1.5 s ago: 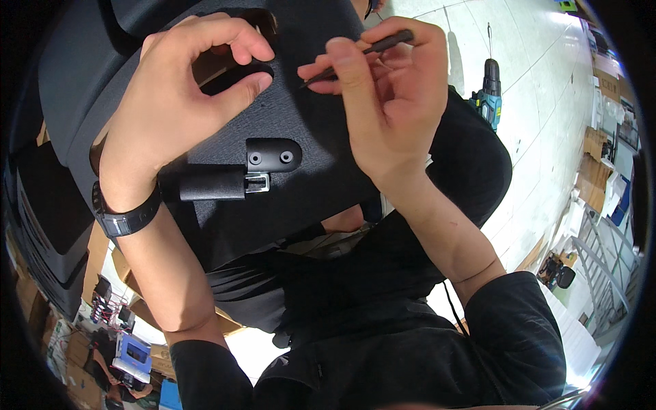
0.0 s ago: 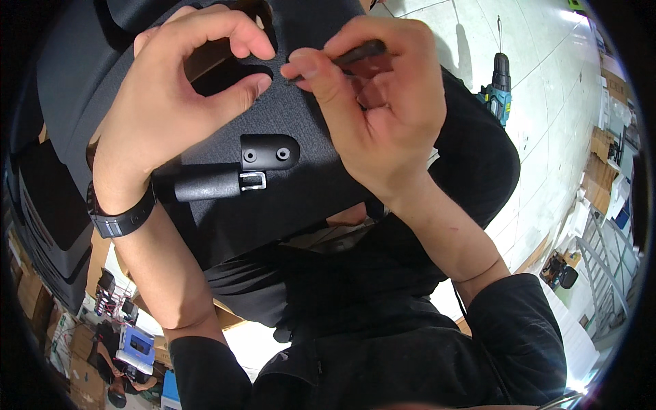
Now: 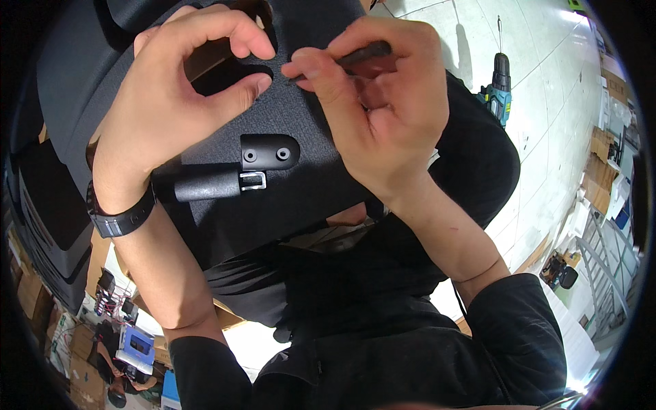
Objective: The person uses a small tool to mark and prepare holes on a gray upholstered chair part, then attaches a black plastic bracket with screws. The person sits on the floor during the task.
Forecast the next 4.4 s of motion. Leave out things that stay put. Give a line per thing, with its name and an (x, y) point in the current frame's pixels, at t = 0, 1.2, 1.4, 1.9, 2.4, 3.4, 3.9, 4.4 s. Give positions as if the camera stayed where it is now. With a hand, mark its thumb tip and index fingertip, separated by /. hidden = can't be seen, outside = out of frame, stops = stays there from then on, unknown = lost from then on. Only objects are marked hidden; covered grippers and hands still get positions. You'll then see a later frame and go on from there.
thin black pointed tool: (344, 60) (357, 59) (366, 47) (387, 37) (345, 53) (295, 60) (320, 51) (373, 15)
left hand: (244, 86)/(259, 52) (244, 81)/(261, 48) (251, 84)/(265, 54) (237, 104)/(269, 80) (218, 55)/(232, 27) (244, 70)/(253, 28) (256, 67)/(256, 25) (255, 65)/(250, 27)
right hand: (294, 63)/(322, 44) (303, 57)/(330, 42) (321, 44)/(357, 23) (347, 35)/(387, 16) (293, 46)/(326, 32) (265, 71)/(270, 56) (281, 63)/(276, 37) (336, 4)/outside

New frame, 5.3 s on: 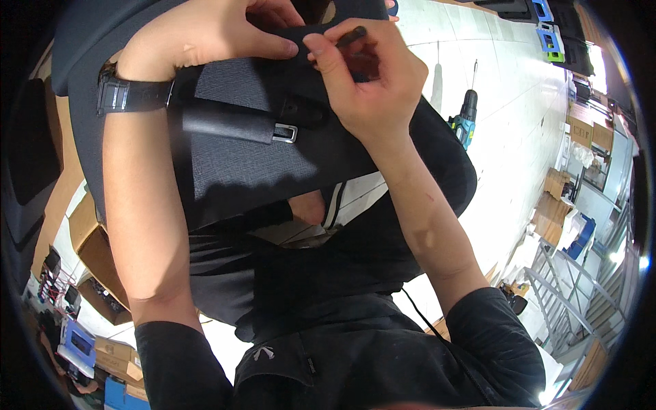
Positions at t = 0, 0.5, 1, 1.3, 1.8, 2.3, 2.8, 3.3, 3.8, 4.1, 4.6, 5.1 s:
thin black pointed tool: (341, 43) (392, 22) (244, 38) (150, 54) (150, 66) (137, 77) (137, 72) (135, 77) (133, 82) (129, 86) (122, 98) (193, 24)
left hand: (290, 51)/(295, 29) (210, 79)/(211, 44) (197, 175)/(163, 150) (140, 154)/(113, 141) (140, 158)/(116, 137) (142, 157)/(116, 137) (140, 155)/(116, 133) (142, 149)/(142, 116) (119, 151)/(107, 126) (123, 151)/(114, 127) (127, 147)/(118, 122) (130, 146)/(124, 120)
right hand: (304, 44)/(323, 34) (379, 2)/(389, 9) (205, 35)/(235, 27) (123, 66)/(145, 53) (125, 69)/(143, 62) (119, 92)/(129, 81) (119, 80)/(132, 74) (132, 50)/(146, 45) (115, 88)/(129, 81) (111, 98)/(125, 88) (109, 87)/(123, 78) (196, 1)/(215, 1)

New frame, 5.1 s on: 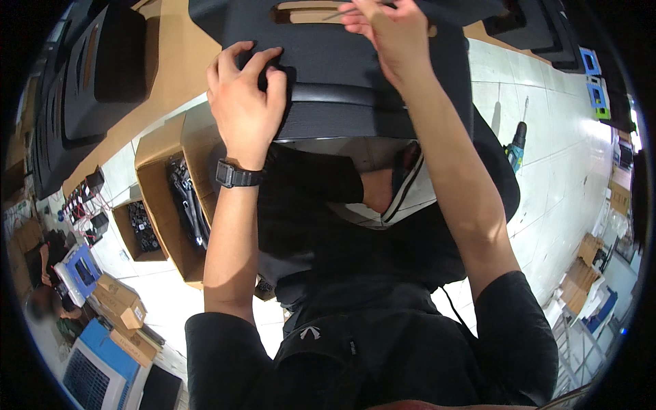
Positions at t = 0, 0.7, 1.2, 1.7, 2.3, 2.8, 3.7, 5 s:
thin black pointed tool: (354, 10) (442, 84) (442, 78) hidden hidden (456, 91) (454, 92) (465, 97)
black plastic two-hole bracket: (419, 84) (419, 84) (407, 78) (413, 51) (425, 58) (426, 61) (429, 63) (423, 77)
left hand: (275, 69)/(275, 51) (374, 96)/(380, 78) (392, 87)/(390, 66) (398, 64)/(400, 38) (397, 76)/(403, 49) (395, 82)/(404, 54) (396, 81)/(407, 54) (385, 95)/(400, 64)
right hand: outside/(370, 3) (433, 78)/(444, 81) (440, 74)/(459, 72) (429, 70)/(438, 57) (436, 79)/(441, 66) (437, 84)/(440, 68) (437, 79)/(441, 68) (442, 81)/(443, 70)

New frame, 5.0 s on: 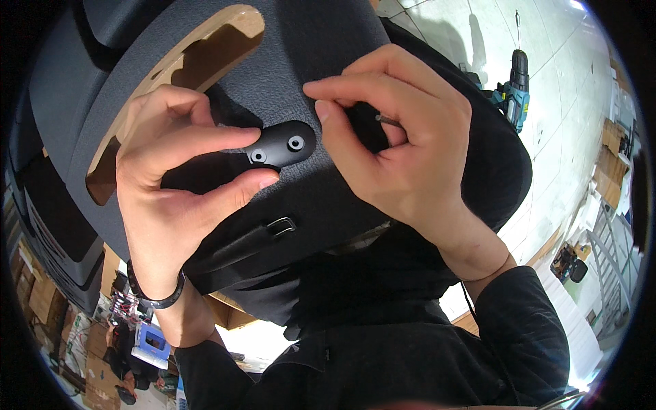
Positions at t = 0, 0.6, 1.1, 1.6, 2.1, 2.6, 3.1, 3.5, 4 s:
thin black pointed tool: (390, 121) (349, 148) (410, 124) (349, 110) (355, 121) (346, 110) (336, 97) (313, 116) (350, 37)
left hand: (254, 191)/(241, 133) (249, 187)/(239, 136) (249, 182)/(241, 133) (250, 185)/(241, 132) (252, 185)/(241, 133) (257, 178)/(243, 131) (245, 188)/(230, 144) (237, 189)/(227, 145) (236, 184)/(228, 143)
right hand: (332, 106)/(316, 95) (329, 123)/(301, 114) (346, 107)/(304, 77) (337, 109)/(318, 103) (330, 113)/(312, 105) (313, 113)/(311, 94) (298, 118)/(294, 96) (311, 152)/(297, 130) (313, 54)/(300, 58)

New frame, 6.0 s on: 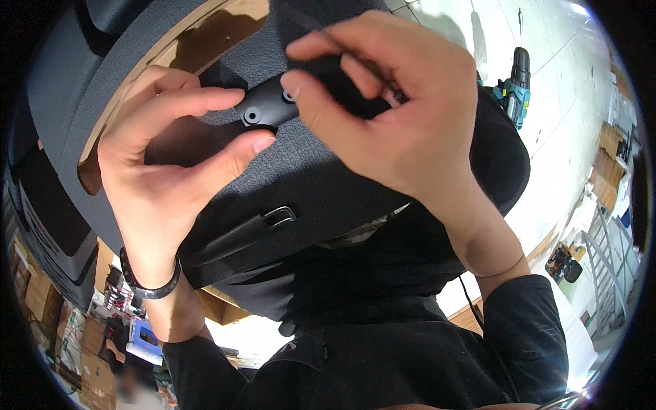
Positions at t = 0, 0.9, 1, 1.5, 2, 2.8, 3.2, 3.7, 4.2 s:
thin black pointed tool: (343, 48) (347, 51) (337, 53) (313, 83) (308, 76) (305, 118) (305, 118) (305, 118) hidden
black plastic two-hole bracket: (271, 102) (271, 90) (270, 89) (264, 94) (269, 92) (273, 109) (273, 109) (273, 109) hidden
left hand: (249, 151)/(226, 102) (250, 130)/(226, 87) (242, 128)/(219, 82) (237, 154)/(218, 140) (246, 150)/(228, 136) (363, 264)/(368, 263) (408, 253)/(451, 249) (418, 245)/(430, 236) (436, 270)/(444, 265)
right hand: (304, 77)/(307, 51) (315, 50)/(309, 22) (305, 50)/(302, 22) (283, 109)/(271, 56) (286, 115)/(277, 69) (478, 195)/(509, 180) (429, 256)/(426, 251) (440, 246)/(434, 248) (441, 258)/(439, 250)

